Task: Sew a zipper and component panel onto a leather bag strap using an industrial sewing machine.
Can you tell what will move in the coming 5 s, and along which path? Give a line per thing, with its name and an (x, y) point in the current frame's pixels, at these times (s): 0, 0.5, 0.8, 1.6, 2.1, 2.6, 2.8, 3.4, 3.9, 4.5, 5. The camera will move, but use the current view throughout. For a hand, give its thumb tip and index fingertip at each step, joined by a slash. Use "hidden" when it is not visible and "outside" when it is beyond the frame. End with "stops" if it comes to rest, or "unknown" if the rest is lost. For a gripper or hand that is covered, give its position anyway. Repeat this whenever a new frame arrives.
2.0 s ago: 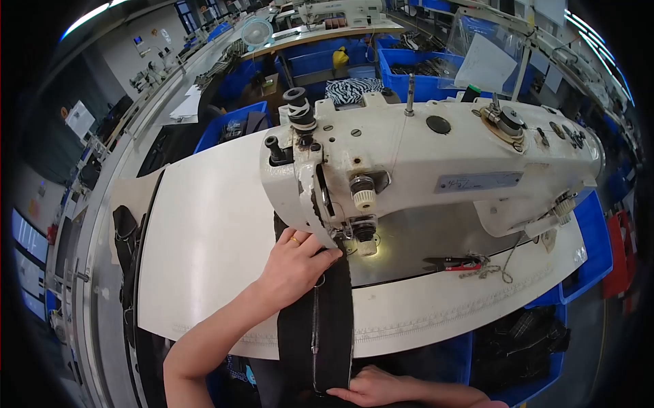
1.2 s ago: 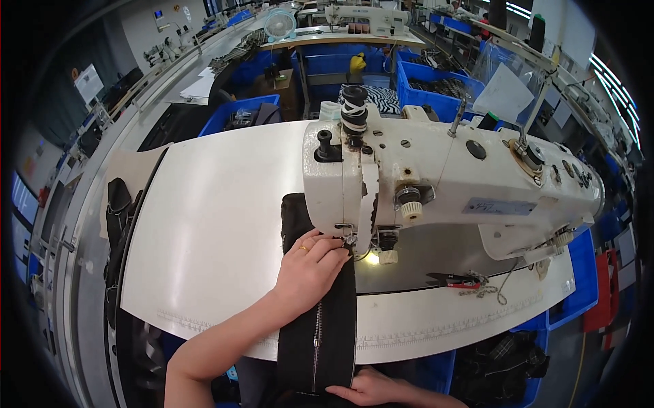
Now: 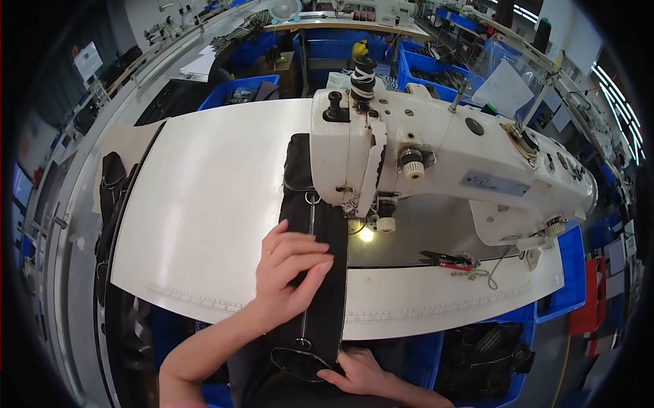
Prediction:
black zippered bag strap panel: (315, 280) (307, 271) (305, 270) (312, 263) (314, 229) (311, 196) (311, 201) (314, 209) (318, 207) (316, 207) (312, 207)
left hand: (325, 271)/(324, 268) (283, 344)/(293, 345) (292, 347)/(297, 353) (320, 305)/(314, 284) (321, 265)/(314, 249) (321, 228)/(315, 210) (308, 215)/(289, 184) (310, 336)/(335, 328) (310, 327)/(335, 314) (305, 328)/(330, 320) (307, 328)/(323, 323)
right hand: (316, 374)/(328, 352) (326, 361)/(325, 371) (348, 354)/(344, 348) (355, 345)/(339, 334) (362, 308)/(345, 295) (359, 270)/(347, 258) (358, 260)/(346, 246) (341, 363)/(334, 349) (326, 336)/(316, 331) (323, 336)/(316, 336) (323, 354)/(323, 347)

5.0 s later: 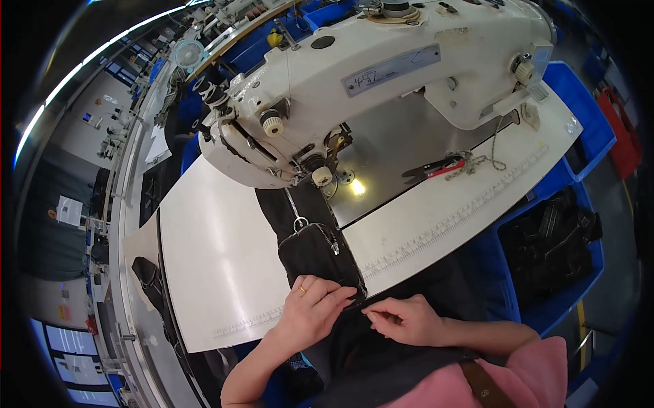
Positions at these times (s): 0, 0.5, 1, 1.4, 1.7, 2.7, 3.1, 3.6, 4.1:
black zippered bag strap panel: (289, 200) (289, 200) (288, 198) (285, 197) (282, 197) (265, 183) (317, 265) (336, 263) (317, 250)
left hand: (347, 302)/(353, 290) (351, 303)/(359, 290) (357, 310)/(361, 290) (348, 304)/(356, 287) (333, 265)/(321, 241) (331, 224)/(329, 216) (325, 218)/(316, 208) (335, 230)/(328, 212) (315, 223)/(309, 211)
right hand: (372, 319)/(370, 312) (367, 306)/(357, 313) (390, 291)/(373, 285) (385, 295)/(370, 283) (387, 286)/(368, 278) (382, 276)/(363, 275) (373, 260)/(356, 256) (373, 256)/(359, 250) (362, 238)/(348, 229)

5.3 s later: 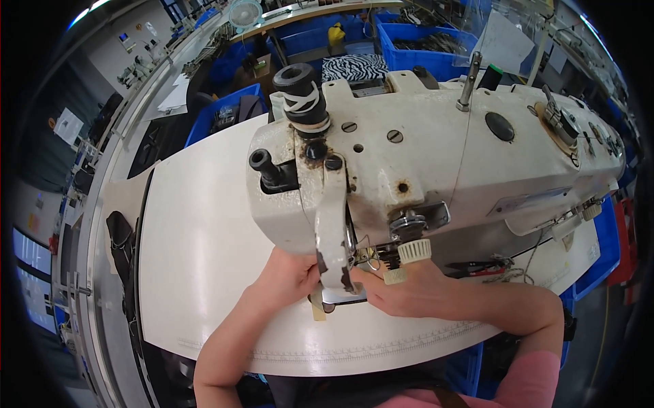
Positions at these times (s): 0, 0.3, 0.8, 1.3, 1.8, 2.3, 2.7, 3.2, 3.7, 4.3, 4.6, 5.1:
black zippered bag strap panel: hidden hidden (276, 167) (271, 165) (255, 198) (233, 229) (208, 239) (218, 251) (231, 254) (225, 259) (227, 258) (226, 248)
left hand: (322, 265)/(333, 258) (336, 269)/(345, 258) (340, 261)/(345, 249) (342, 252)/(342, 246) (349, 260)/(344, 257) (342, 285)/(332, 260) (318, 287)/(325, 267) (347, 278)/(344, 259) (336, 292)/(354, 277) (328, 289)/(342, 276) (333, 296)/(351, 282) (347, 292)/(355, 277)
right hand: (375, 291)/(355, 272) (377, 287)/(355, 272) (377, 282)/(357, 262) (372, 277)/(356, 254) (384, 277)/(370, 262) (380, 281)/(384, 275) (373, 288)/(361, 277) (372, 290)/(358, 277) (360, 291)/(353, 306) (379, 294)/(368, 286) (381, 302)/(370, 295) (389, 296)/(370, 286)

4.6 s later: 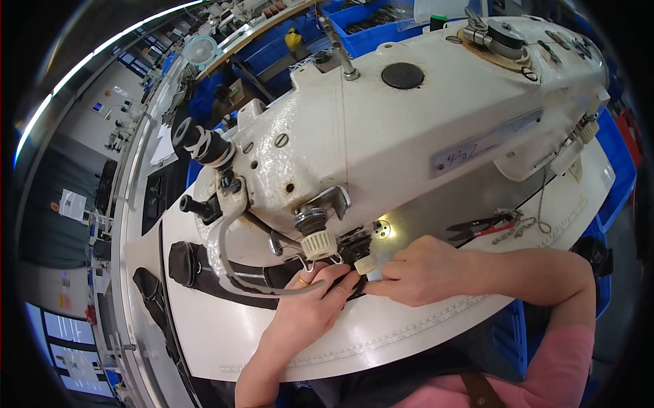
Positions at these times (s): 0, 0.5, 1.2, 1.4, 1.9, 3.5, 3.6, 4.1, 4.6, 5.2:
black zippered bag strap panel: (237, 283) (236, 274) (233, 273) (240, 297) (322, 355) (345, 363) (343, 360) (356, 354) (348, 340) (344, 341)
left hand: (345, 294)/(358, 276) (358, 287)/(360, 271) (342, 254)/(342, 245) (344, 251)/(342, 244) (349, 248)/(351, 257) (337, 296)/(336, 274) (341, 289)/(346, 265) (352, 284)/(357, 269) (337, 285)/(356, 270) (334, 278)/(345, 267)
right hand: (394, 288)/(380, 284) (400, 280)/(378, 275) (385, 261)/(366, 255) (386, 262)/(368, 256) (389, 266)/(361, 252) (373, 402)/(405, 393) (370, 405)/(401, 391) (392, 394)/(418, 383) (382, 385)/(412, 376) (381, 398)/(415, 383)

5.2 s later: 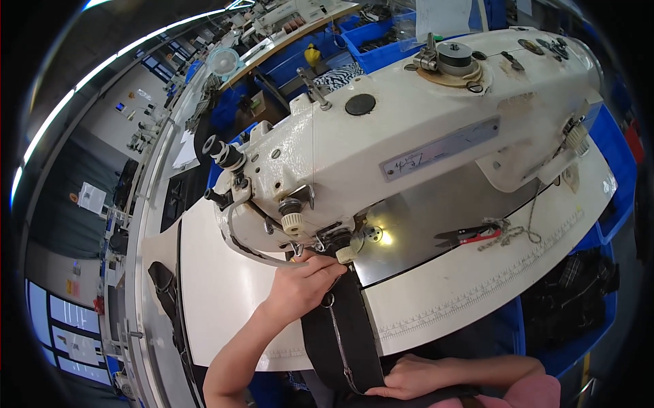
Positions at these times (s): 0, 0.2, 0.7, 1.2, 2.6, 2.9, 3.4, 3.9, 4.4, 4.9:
black zippered bag strap panel: (338, 337) (339, 336) (350, 338) (351, 315) (344, 296) (347, 297) (342, 298) (332, 269) (322, 243) (315, 252)
left hand: (334, 278)/(344, 268) (336, 277)/(346, 268) (348, 290)/(359, 270) (349, 260)/(350, 250) (329, 388)/(315, 377) (345, 372)/(356, 369) (353, 333)/(347, 309) (342, 298)/(336, 275) (333, 269)/(327, 249) (332, 286)/(332, 268)
right hand: (369, 396)/(406, 386) (370, 396)/(406, 386) (386, 391)/(398, 386) (385, 379)/(408, 371) (382, 380)/(401, 379) (414, 365)/(404, 360) (396, 360)/(375, 346) (394, 332)/(369, 312) (387, 299)/(361, 281) (391, 273)/(365, 258)

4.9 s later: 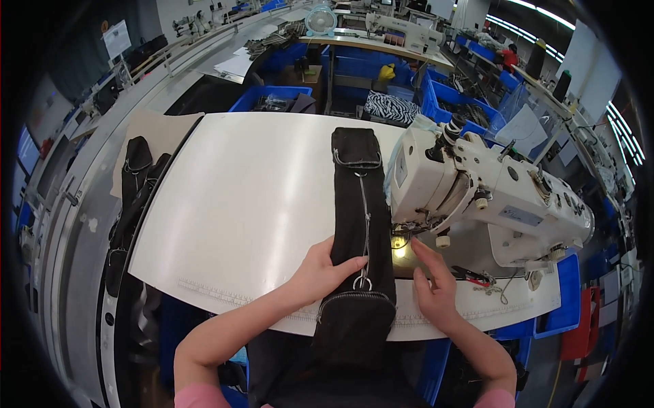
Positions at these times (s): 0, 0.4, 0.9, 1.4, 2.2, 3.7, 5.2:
black zippered bag strap panel: (365, 226) (332, 371) (505, 378) hidden hidden hidden hidden
black zippered bag strap panel: hidden hidden hidden (142, 218) (130, 208) (384, 371) (353, 316)
left hand: (369, 262)/(365, 247) (302, 388)/(330, 380) (434, 385)/(447, 365) (323, 315)/(331, 304) (118, 183)/(119, 187) (384, 334)/(401, 308) (204, 182)/(249, 177)
right hand: (416, 274)/(411, 252) (348, 344)/(319, 319) (544, 381)/(548, 376) (438, 359)/(440, 348) (419, 355)/(415, 344) (354, 394)/(378, 393) (387, 358)/(397, 358)

